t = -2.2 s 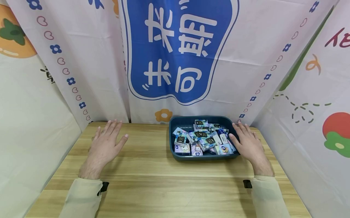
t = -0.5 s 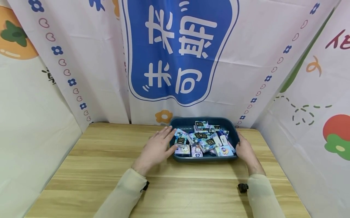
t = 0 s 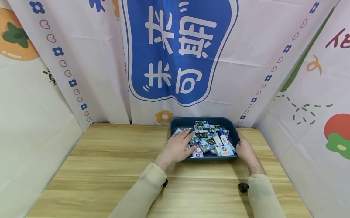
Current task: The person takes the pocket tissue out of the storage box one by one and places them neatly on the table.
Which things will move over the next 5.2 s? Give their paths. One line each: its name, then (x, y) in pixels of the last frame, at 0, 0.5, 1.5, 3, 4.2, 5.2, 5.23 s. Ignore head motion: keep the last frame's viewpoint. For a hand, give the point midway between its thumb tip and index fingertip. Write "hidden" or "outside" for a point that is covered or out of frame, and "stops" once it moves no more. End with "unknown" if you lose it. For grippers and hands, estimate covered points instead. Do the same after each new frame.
blue-green tissue pack with black label: (200, 137) (200, 137) (185, 131) (142, 126) (114, 129) stops
left hand: (190, 139) (196, 139) (182, 133) (138, 126) (112, 129) (110, 132) (110, 132)

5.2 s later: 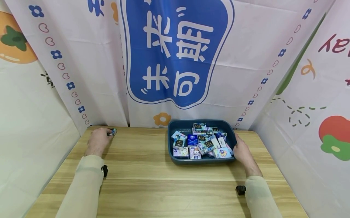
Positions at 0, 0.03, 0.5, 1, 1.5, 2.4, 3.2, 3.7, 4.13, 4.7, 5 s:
blue-green tissue pack with black label: (179, 142) (179, 142) (179, 142) (179, 142) (179, 142) (179, 142) (179, 142) (178, 142) (177, 141) (175, 139) (172, 135)
left hand: (108, 135) (107, 135) (107, 135) (110, 131) (129, 127) (158, 132) (175, 141) (178, 143) (178, 142) (176, 140) (173, 135)

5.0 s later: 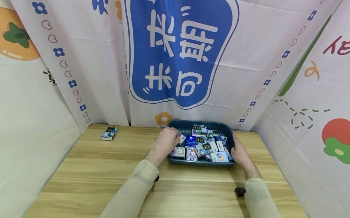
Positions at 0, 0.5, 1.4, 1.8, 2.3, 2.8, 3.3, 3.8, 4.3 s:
blue-green tissue pack with black label: (173, 135) (165, 129) (141, 130) (132, 131) (125, 133) stops
left hand: (174, 135) (165, 129) (141, 128) (132, 130) (125, 132) stops

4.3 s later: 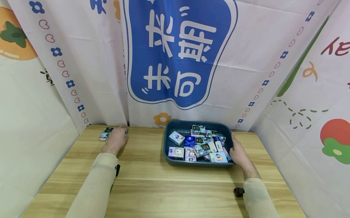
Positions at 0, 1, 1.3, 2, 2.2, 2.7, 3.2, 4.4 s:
left hand: (123, 132) (140, 130) (149, 130) (169, 135) (175, 138) (186, 144) (195, 149) (201, 152)

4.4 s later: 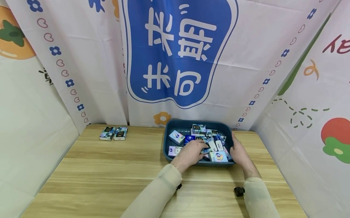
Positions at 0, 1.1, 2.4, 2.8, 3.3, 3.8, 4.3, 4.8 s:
blue-green tissue pack with black label: (203, 148) (193, 142) (163, 129) (154, 128) (144, 129) (139, 129) (135, 132) (135, 132)
left hand: (201, 151) (192, 143) (161, 129) (151, 128) (142, 128) (137, 129) (137, 131) (137, 132)

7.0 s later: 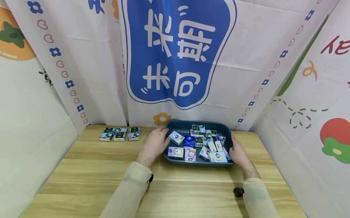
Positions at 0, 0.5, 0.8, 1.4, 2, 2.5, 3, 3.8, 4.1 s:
pale purple tissue pack: (176, 152) (176, 152) (176, 152) (179, 153) (179, 153) (180, 149) (181, 145) (180, 137) (177, 134)
left hand: (165, 134) (177, 140) (180, 147) (176, 152) (174, 151) (177, 152) (180, 146) (180, 139) (177, 135)

